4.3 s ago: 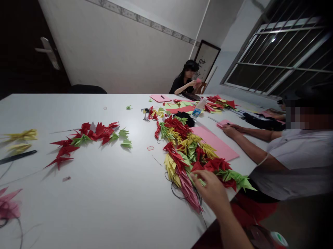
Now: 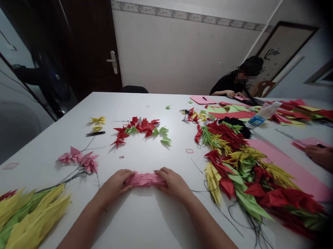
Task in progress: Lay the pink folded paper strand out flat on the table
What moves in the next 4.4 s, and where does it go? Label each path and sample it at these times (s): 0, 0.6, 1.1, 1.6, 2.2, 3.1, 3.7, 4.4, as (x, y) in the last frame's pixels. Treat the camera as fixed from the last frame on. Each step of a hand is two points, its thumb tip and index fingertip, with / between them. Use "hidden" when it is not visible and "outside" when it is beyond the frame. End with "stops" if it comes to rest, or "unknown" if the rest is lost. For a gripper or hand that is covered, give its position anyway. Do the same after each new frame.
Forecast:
pink folded paper strand: (144, 180) (150, 178) (150, 177) (150, 177) (147, 177) (148, 175) stops
left hand: (133, 185)/(137, 174) (133, 184)/(136, 174) (130, 181)/(135, 172) (128, 181)/(131, 171) (122, 181)/(126, 172) (134, 184)/(136, 165) (145, 181)/(143, 167) (156, 182)/(156, 172)
right hand: (157, 186)/(153, 172) (148, 187)/(147, 167) (151, 181)/(147, 173) (143, 184)/(143, 168) (149, 172)/(146, 172) (158, 174)/(155, 162) (166, 179)/(163, 165) (174, 181)/(171, 176)

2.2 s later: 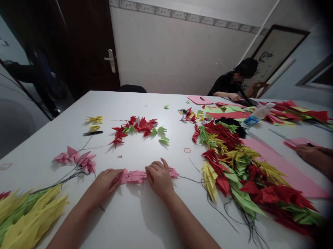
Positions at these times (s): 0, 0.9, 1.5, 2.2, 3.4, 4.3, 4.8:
left hand: (121, 180)/(124, 171) (133, 183)/(135, 164) (143, 179)/(141, 166) (154, 181)/(154, 171) (151, 176)/(153, 165) (119, 166)/(119, 158) (113, 168)/(115, 162)
right hand: (148, 170)/(145, 171) (156, 172)/(154, 161) (164, 178)/(162, 164) (173, 179)/(169, 175) (177, 166)/(175, 164) (188, 175)/(183, 172) (131, 183)/(127, 170)

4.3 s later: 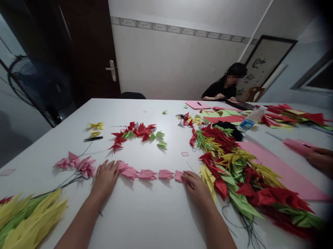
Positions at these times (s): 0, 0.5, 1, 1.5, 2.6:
pink folded paper strand: (145, 174) (141, 175) (141, 172) (142, 170) (143, 168)
left hand: (117, 171)/(117, 163) (111, 173)/(113, 167) (109, 172)/(113, 164) (113, 167)/(114, 159) (114, 165)/(115, 159)
right hand: (185, 179)/(181, 176) (128, 187)/(125, 175) (153, 176)/(152, 162) (168, 174)/(172, 159) (143, 180)/(143, 166)

